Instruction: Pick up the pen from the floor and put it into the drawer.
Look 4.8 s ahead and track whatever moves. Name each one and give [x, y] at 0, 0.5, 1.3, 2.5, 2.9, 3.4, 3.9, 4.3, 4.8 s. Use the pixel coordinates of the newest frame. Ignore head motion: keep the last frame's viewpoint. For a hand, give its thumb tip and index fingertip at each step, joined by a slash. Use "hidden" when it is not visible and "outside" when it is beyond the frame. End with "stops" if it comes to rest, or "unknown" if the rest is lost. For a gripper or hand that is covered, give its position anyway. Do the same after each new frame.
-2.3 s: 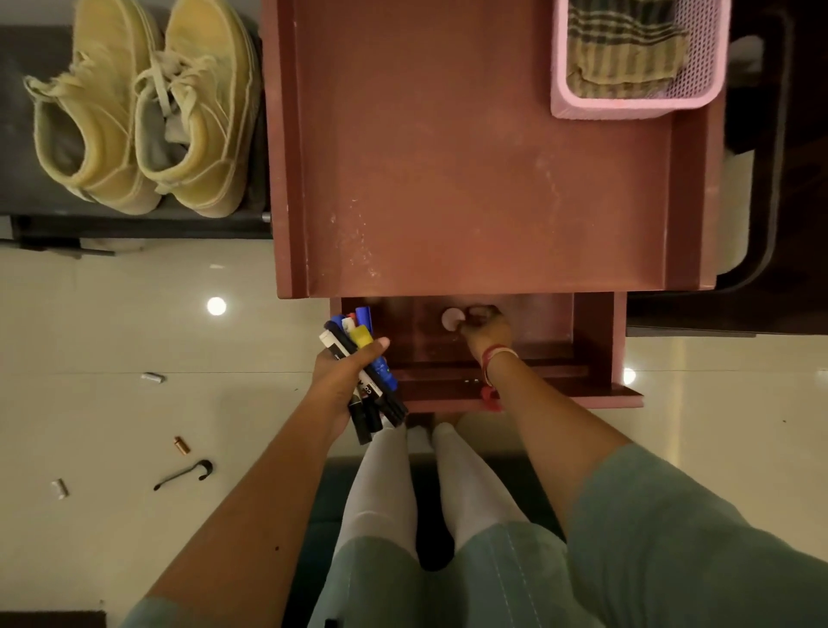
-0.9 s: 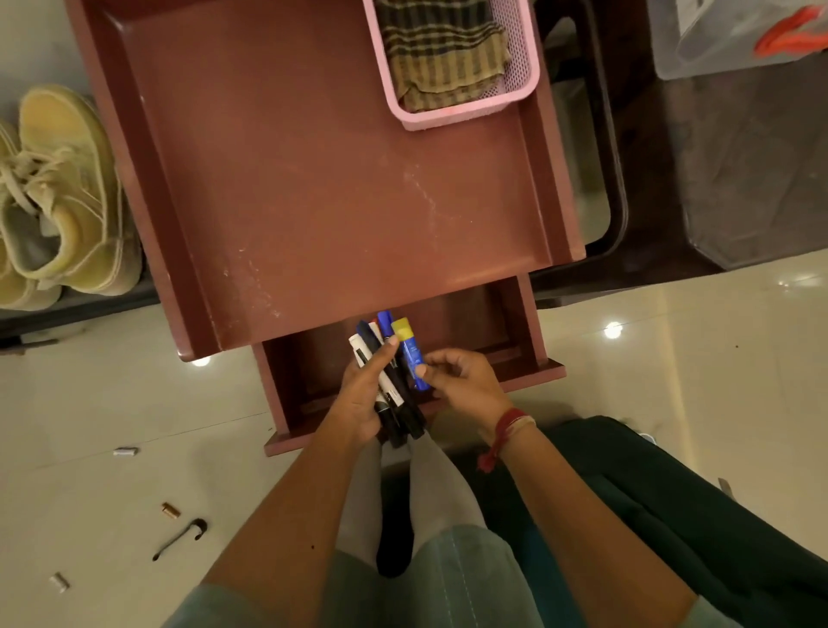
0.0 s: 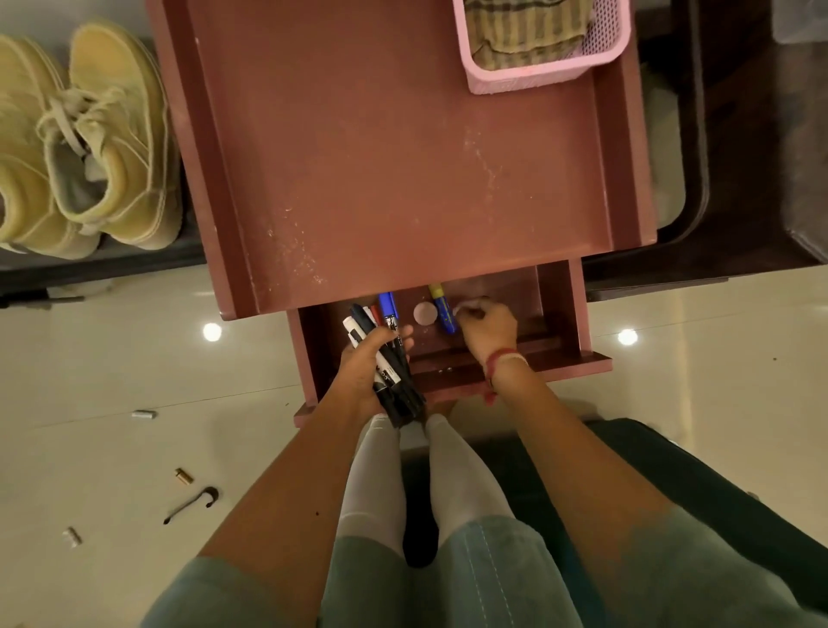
slim black pen: [384, 356] [426, 373] [520, 287] hidden [513, 295] stops
white marker with black cap: hidden [426, 388] [438, 359] [507, 292] [486, 294] stops
black pen with blue end: [392, 324] [407, 327] [429, 333] [414, 331] [426, 329] [470, 299] [495, 299] stops
white marker with red band and black cap: hidden hidden hidden [411, 345] [412, 332] [416, 335] [416, 332] [428, 325] [485, 294]
white marker with black cap: [371, 360] [404, 374] [403, 363] [393, 348] stops
left hand: [399, 333]/[405, 328] [431, 329]/[437, 348] [430, 328]/[435, 341] [416, 312]/[424, 316] [426, 309]/[433, 315] [419, 306]/[421, 313] [415, 311]/[417, 314] [424, 308]/[425, 309] [400, 308]/[413, 305]
right hand: [459, 312]/[455, 308] [422, 403]/[426, 384] [533, 303]/[533, 297] [509, 294]/[516, 295] [423, 348]/[426, 337] [469, 304]/[481, 304] [505, 298]/[508, 297] [422, 338]/[429, 329] [481, 300]/[495, 300]

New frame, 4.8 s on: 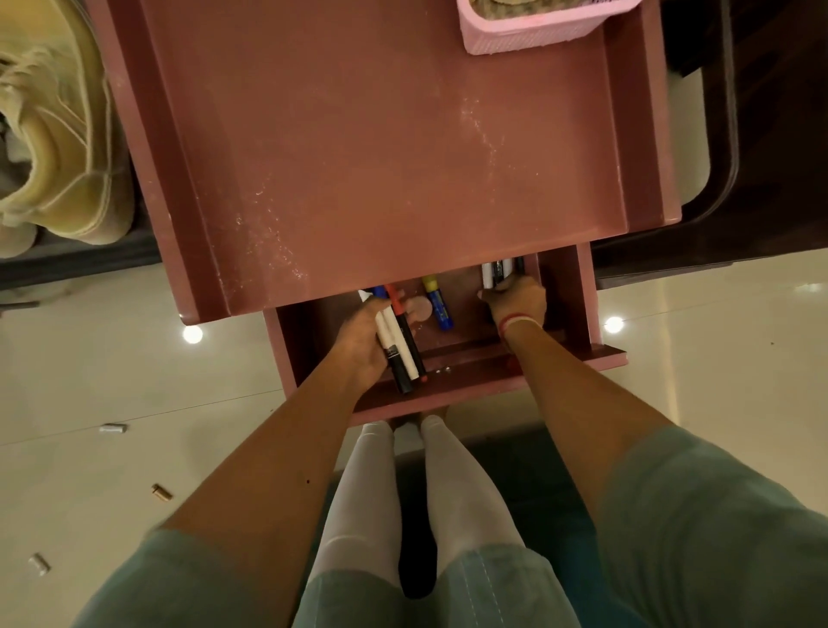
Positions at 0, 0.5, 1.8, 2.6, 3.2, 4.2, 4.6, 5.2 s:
black pen with red end: [409, 333] [429, 327] hidden [497, 291] hidden hidden hidden hidden
white pen with blue cap: [400, 339] [418, 333] [480, 301] [477, 290] [477, 290] [477, 290] hidden hidden
white marker with black cap: [387, 342] [404, 334] [410, 331] [426, 329] [463, 287] hidden hidden hidden
left hand: [394, 303]/[408, 299] [420, 299]/[425, 295] [406, 294]/[414, 290] [429, 295]/[430, 288] [388, 302]/[393, 298] outside outside outside
right hand: [480, 291]/[495, 290] [419, 342]/[425, 327] [470, 307]/[482, 299] [426, 348]/[427, 336] [455, 293]/[471, 290] [172, 501]/[159, 524] outside outside

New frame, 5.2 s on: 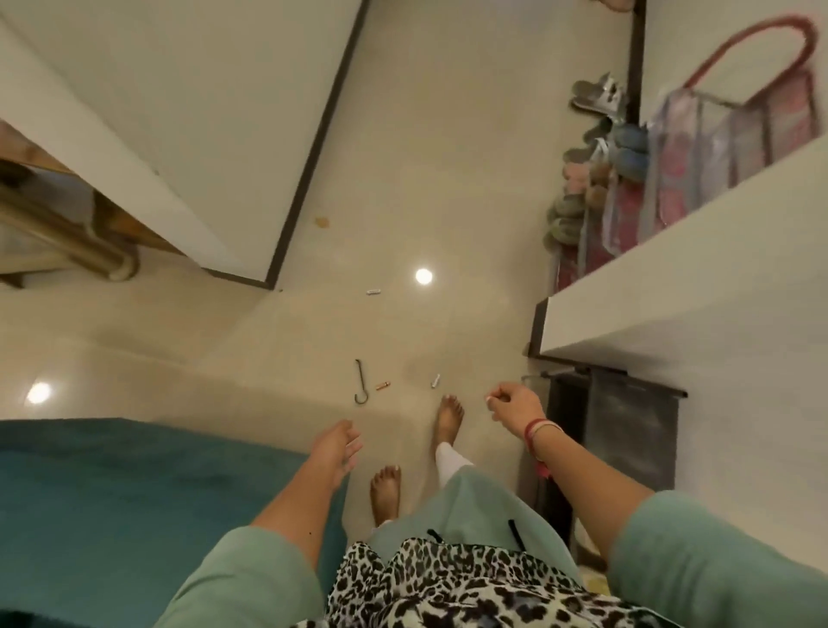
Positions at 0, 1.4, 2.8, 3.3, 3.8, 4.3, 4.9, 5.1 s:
white battery: [373, 293] [367, 294] [363, 382] [340, 412] [336, 419] [338, 423] [338, 397] [338, 367]
white battery: [436, 381] [436, 381] [388, 371] [343, 410] [339, 416] hidden hidden hidden
copper battery: [383, 386] [383, 386] [383, 386] [370, 388] [355, 391] [349, 391] [340, 390] [343, 359]
black hook: [361, 382] [361, 382] [361, 382] [361, 382] [361, 382] [361, 383] [418, 343] [447, 333]
left hand: [353, 426]/[358, 430] [355, 352]/[354, 348] [354, 365]/[363, 371] [331, 395]/[338, 400] [324, 404]/[334, 406] [327, 401]/[328, 411] [338, 370]/[338, 379] [345, 337]/[341, 348]
right hand: [488, 401]/[487, 404] [375, 292]/[371, 290] [386, 370]/[386, 367] [373, 387]/[370, 384] [354, 393]/[355, 392] [365, 386]/[355, 382] [415, 342]/[413, 338] [450, 335]/[447, 335]

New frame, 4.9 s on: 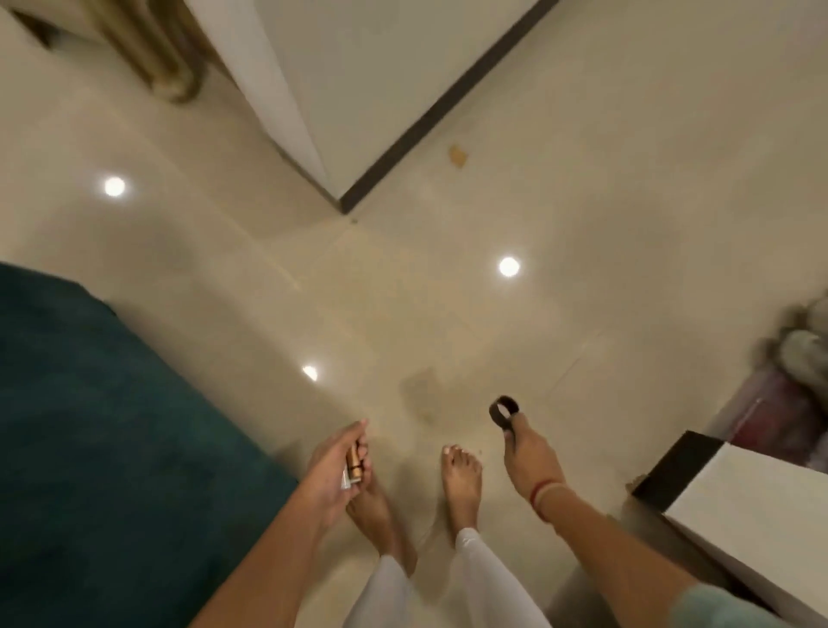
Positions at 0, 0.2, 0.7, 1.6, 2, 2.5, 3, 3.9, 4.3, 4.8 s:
white battery: [345, 478] [368, 518] outside hidden hidden hidden outside outside outside outside
copper battery: [354, 462] [384, 482] outside outside outside outside outside outside outside outside
black hook: [507, 422] [599, 486] outside outside outside outside outside outside stops
left hand: [368, 422]/[361, 444] [413, 436]/[396, 465] outside outside unknown
right hand: [509, 431]/[506, 415] [614, 517]/[602, 501] outside outside unknown

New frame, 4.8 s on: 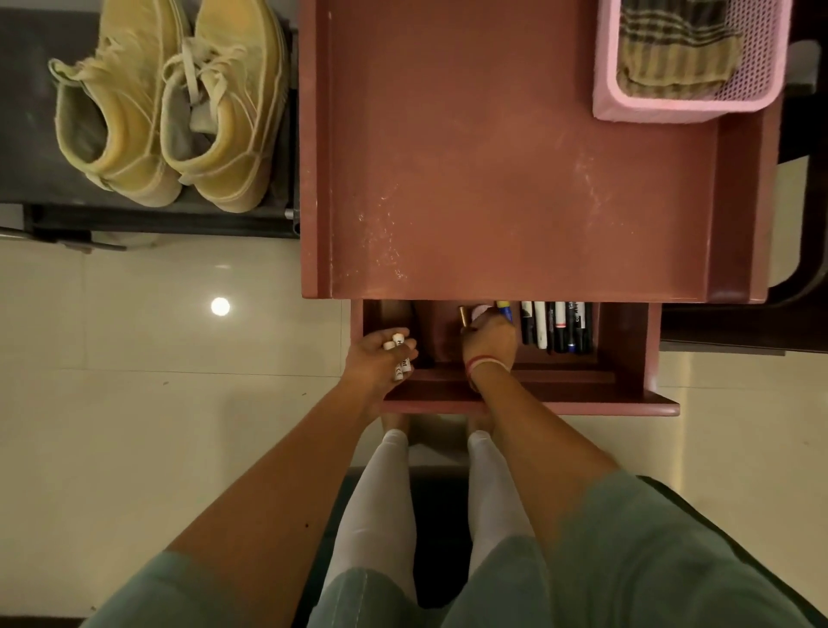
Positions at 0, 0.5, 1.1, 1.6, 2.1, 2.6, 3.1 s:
red-brown drawer: [508, 359] [508, 359] [508, 359] [508, 359] [508, 359] [502, 358] [502, 320]
white battery: [401, 369] [409, 361] [411, 362] [423, 334] [446, 319] [460, 324] hidden
white battery: [395, 342] [419, 342] [454, 319] [454, 322] [454, 322] [454, 322] hidden
left hand: [412, 346]/[408, 332] [410, 336]/[427, 342] [418, 348]/[404, 332] [431, 327]/[424, 316] [377, 346]/[388, 343] [345, 391]/[384, 413] [324, 322]/[401, 320]
right hand: [476, 325]/[474, 322] [416, 360]/[417, 348] [467, 322]/[471, 321] [424, 347]/[424, 342] [450, 320]/[460, 320] [631, 409]/[591, 431] [671, 339]/[583, 321]

